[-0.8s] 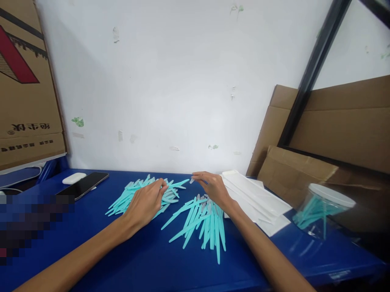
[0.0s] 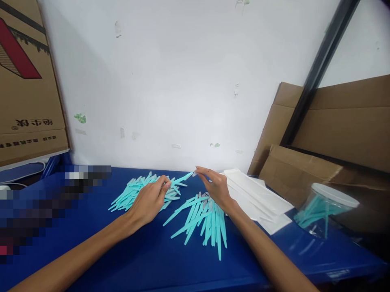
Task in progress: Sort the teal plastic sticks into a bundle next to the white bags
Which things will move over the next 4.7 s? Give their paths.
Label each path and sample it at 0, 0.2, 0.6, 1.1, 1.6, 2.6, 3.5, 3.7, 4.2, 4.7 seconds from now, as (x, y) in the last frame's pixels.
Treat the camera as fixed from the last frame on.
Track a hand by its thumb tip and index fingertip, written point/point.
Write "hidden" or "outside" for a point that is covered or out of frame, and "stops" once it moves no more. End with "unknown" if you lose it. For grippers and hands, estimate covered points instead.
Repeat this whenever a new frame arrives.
teal plastic stick: (179, 180) (180, 181) (177, 185) (178, 181) (151, 214) hidden hidden hidden hidden hidden
teal plastic stick: hidden hidden hidden hidden hidden (187, 204) (179, 175) (181, 175) (181, 178) (181, 178)
small clear cap: (194, 173) (194, 174) (188, 180) (190, 176) hidden hidden hidden hidden hidden hidden
small clear cap: hidden hidden hidden hidden (212, 182) (209, 188) (201, 173) (201, 173) (199, 176) (198, 177)
left hand: (170, 184)/(167, 191) (171, 184)/(168, 193) (173, 186)/(171, 194) (171, 183)/(169, 188) (151, 185)/(148, 191) (178, 208)/(173, 213) (162, 178)/(162, 182) stops
right hand: (200, 175)/(194, 172) (200, 176)/(194, 173) (194, 183)/(187, 180) (196, 178)/(189, 171) (214, 181)/(214, 183) (210, 186)/(212, 188) (202, 174)/(202, 172) (202, 175)/(202, 171) (199, 178)/(199, 173) (199, 179)/(199, 176)

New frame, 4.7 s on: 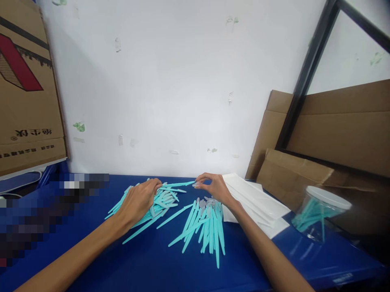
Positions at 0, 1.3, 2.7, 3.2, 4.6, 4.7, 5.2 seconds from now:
teal plastic stick: (179, 184) (179, 184) (176, 195) hidden hidden hidden hidden
small clear cap: (196, 182) (196, 180) (186, 194) hidden hidden hidden hidden
left hand: (159, 186)/(160, 188) (159, 186)/(161, 190) (168, 194)/(171, 194) (142, 188)/(145, 190) (167, 208)/(170, 204) (165, 204)/(168, 201) (164, 200)/(154, 180)
right hand: (196, 184)/(196, 182) (197, 181)/(198, 180) (182, 198)/(182, 192) (206, 184)/(208, 186) (185, 194)/(186, 207) (184, 195)/(183, 208) (184, 192)/(184, 198)

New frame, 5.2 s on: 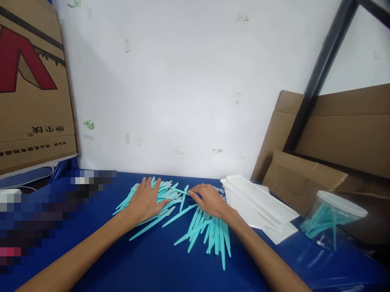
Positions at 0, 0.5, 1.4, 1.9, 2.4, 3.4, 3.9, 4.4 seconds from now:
teal plastic stick: (182, 191) (185, 193) (194, 188) (187, 202) (185, 199) hidden hidden hidden
left hand: (170, 199)/(159, 180) (168, 197)/(154, 181) (165, 199)/(162, 186) (163, 199)/(165, 186) (153, 180)/(149, 178) (153, 183)/(152, 191) (153, 186)/(153, 186) (153, 182)/(153, 186)
right hand: (190, 192)/(189, 199) (196, 197)/(190, 195) (200, 192)/(195, 187) (194, 197)/(187, 199) (183, 210)/(186, 204) (155, 217)/(145, 214) (142, 223)/(135, 225) (161, 173)/(161, 169)

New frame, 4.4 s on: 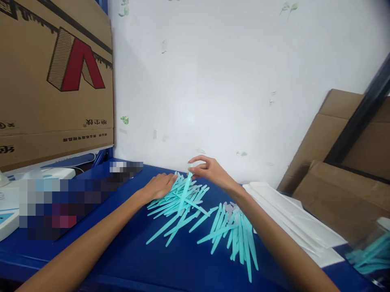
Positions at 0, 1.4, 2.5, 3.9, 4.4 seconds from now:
teal plastic stick: (202, 219) (202, 219) (202, 219) (206, 207) (207, 194)
left hand: (177, 176)/(175, 180) (180, 179)/(176, 174) (179, 186)/(175, 179) (195, 211)/(194, 214) (199, 197)/(201, 200)
right hand: (189, 169)/(188, 165) (197, 220)/(205, 213) (187, 203)/(198, 198) (230, 202)/(231, 202) (233, 201)/(232, 202)

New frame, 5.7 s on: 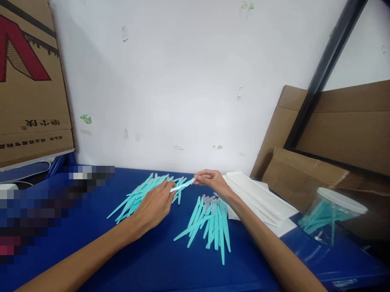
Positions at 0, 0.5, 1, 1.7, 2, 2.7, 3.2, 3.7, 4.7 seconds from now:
teal plastic stick: (194, 213) (194, 213) (194, 213) (194, 213) (190, 211) (182, 201) (184, 189) (183, 187) (180, 189)
small clear cap: hidden hidden hidden hidden (212, 195) (200, 189) (199, 185) (195, 183) (189, 184)
left hand: (174, 190)/(176, 189) (173, 187)/(174, 185) (175, 194)/(178, 192) (177, 212)/(191, 212) (180, 217)/(195, 213) (172, 206)/(176, 208) (174, 194)/(176, 196) (169, 193)/(175, 192) (174, 191)/(178, 192)
right hand: (198, 176)/(195, 176) (194, 178)/(191, 177) (204, 190)/(204, 190) (202, 194)/(203, 191) (212, 198)/(212, 194) (201, 188)/(202, 189) (199, 180)/(202, 187) (197, 177)/(199, 187) (191, 180)/(192, 190)

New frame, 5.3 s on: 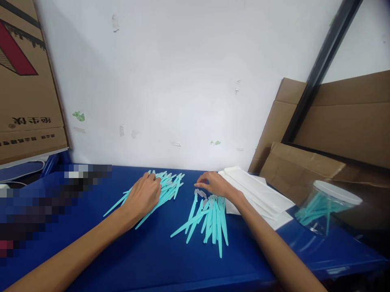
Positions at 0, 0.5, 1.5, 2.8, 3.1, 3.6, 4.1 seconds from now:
teal plastic stick: (193, 211) (192, 210) (180, 194) hidden hidden hidden hidden
teal plastic stick: (186, 225) (186, 225) (186, 225) (185, 204) (185, 198) (177, 187) (177, 184)
small clear cap: hidden hidden hidden (200, 194) (199, 193) (193, 180) (190, 182)
left hand: (160, 184)/(159, 187) (166, 214)/(197, 214) (178, 195)/(186, 190) (178, 206)/(174, 212) (176, 201)/(175, 205) (170, 188)/(170, 191) (168, 186)/(167, 195)
right hand: (195, 185)/(197, 187) (193, 195)/(195, 193) (185, 188)/(191, 191) (199, 196)/(201, 194) (199, 193)/(199, 194) (193, 180)/(189, 177) (190, 183)/(188, 183)

